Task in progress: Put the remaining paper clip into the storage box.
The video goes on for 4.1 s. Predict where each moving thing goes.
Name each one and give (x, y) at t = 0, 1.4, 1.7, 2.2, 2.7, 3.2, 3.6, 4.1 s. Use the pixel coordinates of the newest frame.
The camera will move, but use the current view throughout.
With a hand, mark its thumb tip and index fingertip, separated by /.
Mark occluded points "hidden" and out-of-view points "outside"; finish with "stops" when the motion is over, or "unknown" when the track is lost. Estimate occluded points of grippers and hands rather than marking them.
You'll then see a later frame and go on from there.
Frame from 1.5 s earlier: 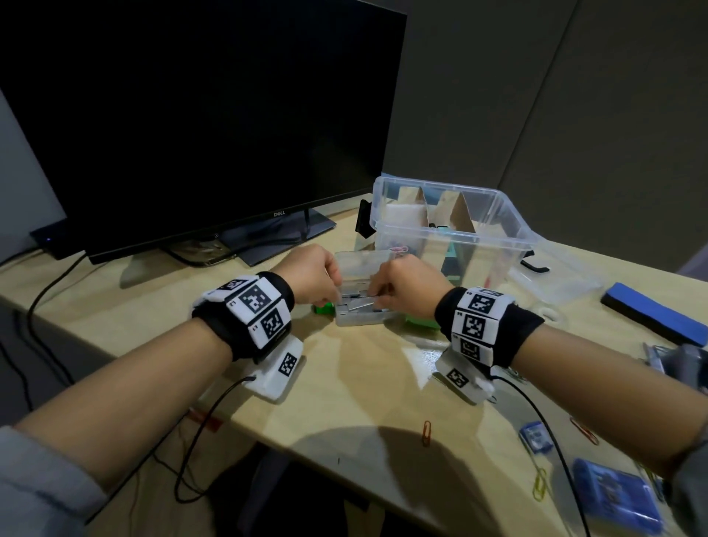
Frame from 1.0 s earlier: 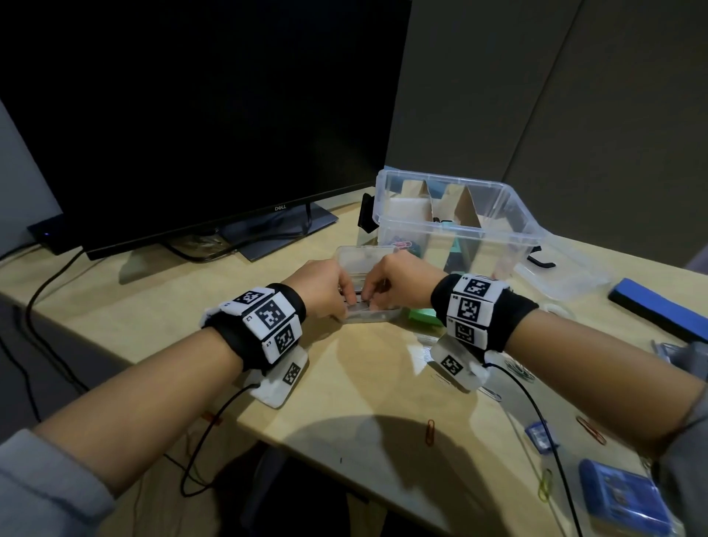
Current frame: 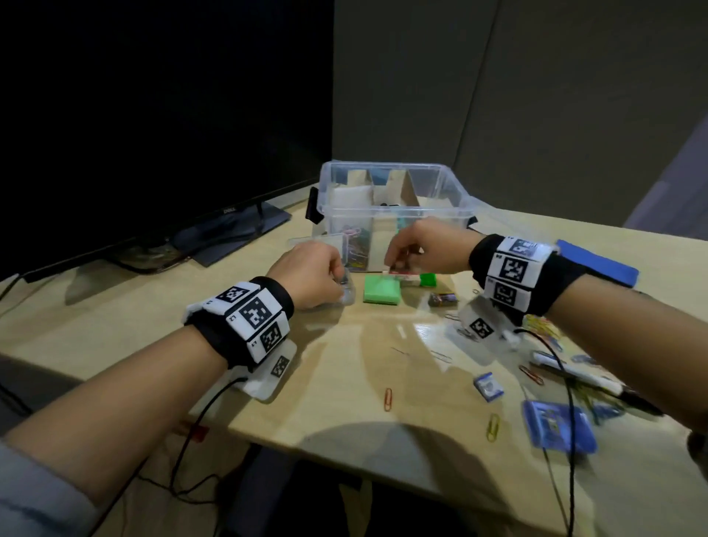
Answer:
short silver staple strip: hidden (494, 329) (463, 304) (412, 271) (363, 249) (316, 261) (307, 285) (308, 288)
left hand: (340, 284)/(343, 278) (487, 321)/(484, 325) (457, 298)/(461, 296) (401, 282)/(403, 271) (358, 258)/(356, 250) (305, 255)/(304, 249) (292, 291)/(291, 286) (292, 290)/(292, 285)
right hand: (406, 258)/(386, 264) (580, 338)/(580, 327) (509, 284)/(503, 289) (428, 270)/(421, 262) (365, 250)/(364, 246) (324, 261)/(320, 254) (313, 288)/(311, 279) (310, 279)/(308, 283)

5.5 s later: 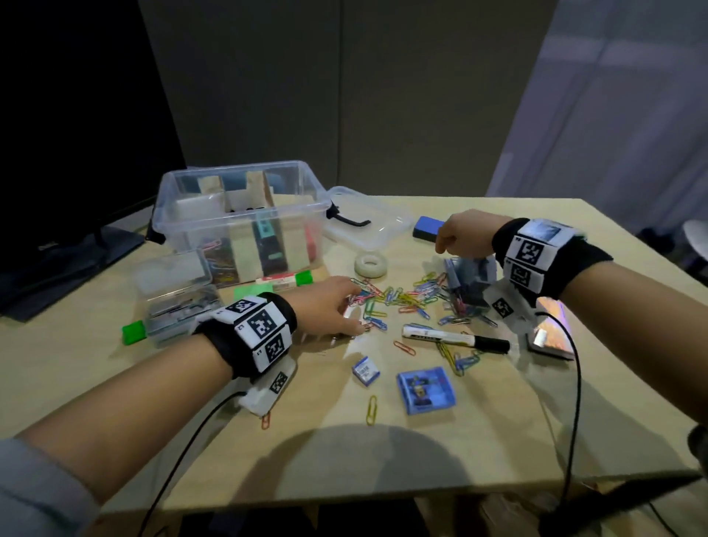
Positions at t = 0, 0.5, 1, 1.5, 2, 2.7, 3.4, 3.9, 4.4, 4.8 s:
long silver staple strip: hidden hidden (393, 293) (393, 293) (393, 293) (360, 282) (182, 263) (57, 288) (74, 310) (81, 314)
left hand: (369, 325)/(364, 287) (364, 328)/(361, 292) (361, 325)/(358, 295) (362, 324)/(360, 294) (366, 311)/(365, 279) (347, 284)/(352, 287) (219, 255)/(224, 262) (141, 279)/(137, 282) (145, 326)/(149, 304) (153, 332)/(154, 312)
right hand: (454, 239)/(439, 248) (442, 272)/(442, 268) (411, 275)/(394, 287) (409, 301)/(421, 295) (397, 296)/(401, 291) (389, 309)/(390, 295) (300, 261)/(284, 270) (159, 288)/(156, 276) (171, 295)/(178, 293) (199, 295)/(201, 296)

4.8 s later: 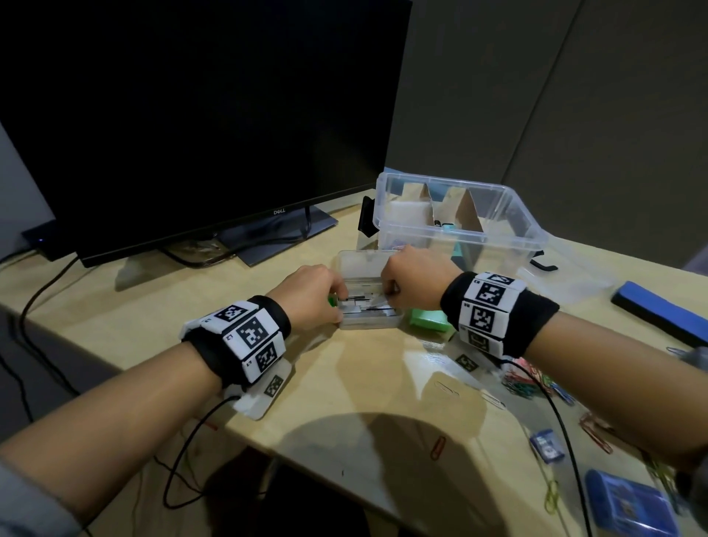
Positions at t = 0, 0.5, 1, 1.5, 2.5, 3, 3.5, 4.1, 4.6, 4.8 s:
small silver staple strip: hidden hidden hidden hidden (495, 324) (480, 308) (444, 290) (387, 263) (366, 271) (361, 274)
left hand: (345, 313)/(347, 296) (349, 313)/(355, 301) (347, 314)/(353, 301) (387, 274)/(378, 272) (484, 316)/(495, 319) (466, 307)/(475, 305) (436, 285)/(439, 285) (379, 260)/(385, 256) (359, 272)/(360, 263) (355, 280)/(355, 269)
right hand: (389, 295)/(387, 295) (380, 300)/(380, 298) (384, 300)/(378, 296) (398, 289)/(381, 246) (612, 381)/(609, 357) (542, 315)/(543, 313) (454, 292)/(461, 290) (398, 269)/(394, 262) (367, 275)/(365, 266) (359, 283)/(359, 276)

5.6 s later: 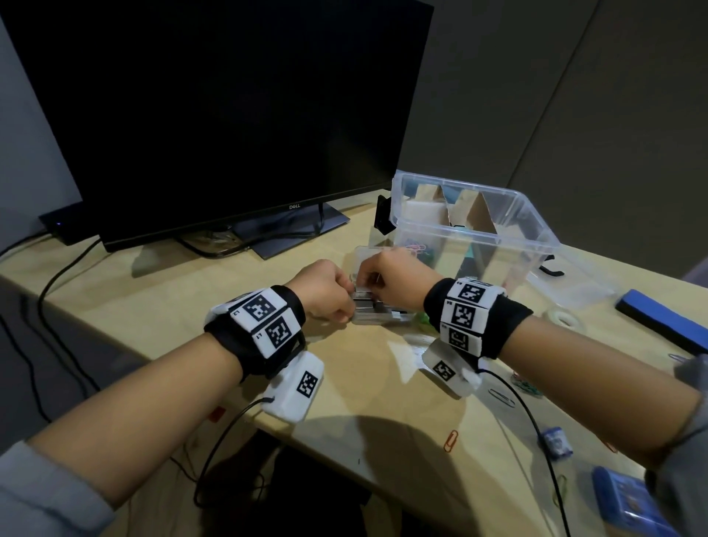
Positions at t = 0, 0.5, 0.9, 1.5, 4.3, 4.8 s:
grey stapler: outside outside outside (698, 387) (597, 332) (597, 332)
small blue plastic box: (631, 504) (646, 509) outside stops
left hand: (350, 307)/(355, 299) (430, 305)/(428, 296) (550, 403)/(546, 369) (568, 454)/(591, 411) (566, 432)/(574, 393) (566, 432)/(574, 392)
right hand: (376, 283)/(361, 285) (470, 296)/(456, 298) (643, 342)/(634, 343) (672, 373)/(704, 374) outside (629, 352)/(654, 373)

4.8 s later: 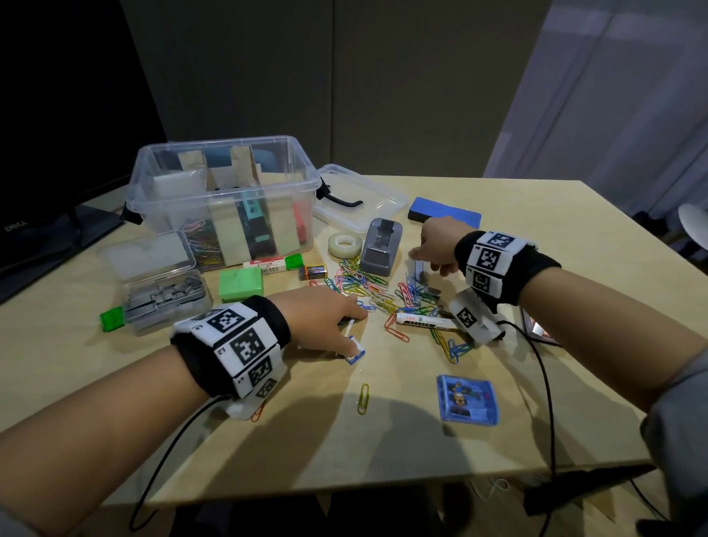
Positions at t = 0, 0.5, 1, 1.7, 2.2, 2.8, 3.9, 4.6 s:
stack of silver staple strips: (418, 271) (407, 264) (420, 264) (420, 264) (402, 255) (319, 256) (360, 258) (370, 271)
left hand: (363, 345)/(372, 306) (363, 345)/(372, 307) (363, 345)/(371, 305) (357, 342)/(363, 305) (366, 277)/(358, 262) (318, 250)/(325, 254) (360, 257)/(368, 251) (363, 268)/(367, 268)
right hand: (409, 253)/(431, 262) (410, 278)/(427, 276) (426, 252)/(434, 264) (422, 243)/(423, 244) (409, 263)/(414, 256) (331, 254)/(332, 250) (365, 262)/(369, 248) (435, 290)/(445, 285)

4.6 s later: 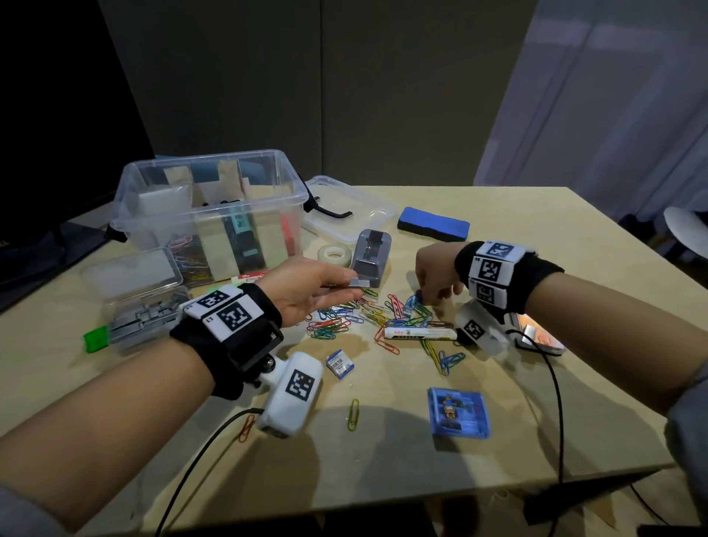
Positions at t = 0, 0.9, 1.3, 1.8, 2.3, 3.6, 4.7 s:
stack of silver staple strips: (357, 283) (309, 274) (291, 285) (245, 284) (179, 285) (132, 316) (132, 316)
left hand: (351, 280)/(355, 280) (301, 275)/(307, 274) (274, 285)/(283, 281) (228, 288)/(239, 280) (157, 293)/(166, 282) (106, 329)/(91, 308) (111, 338)/(99, 320)
right hand: (424, 300)/(434, 295) (355, 298)/(335, 292) (344, 298)/(338, 293) (262, 261)/(252, 264) (184, 274)/(186, 279) (160, 294)/(164, 295) (173, 287)/(159, 294)

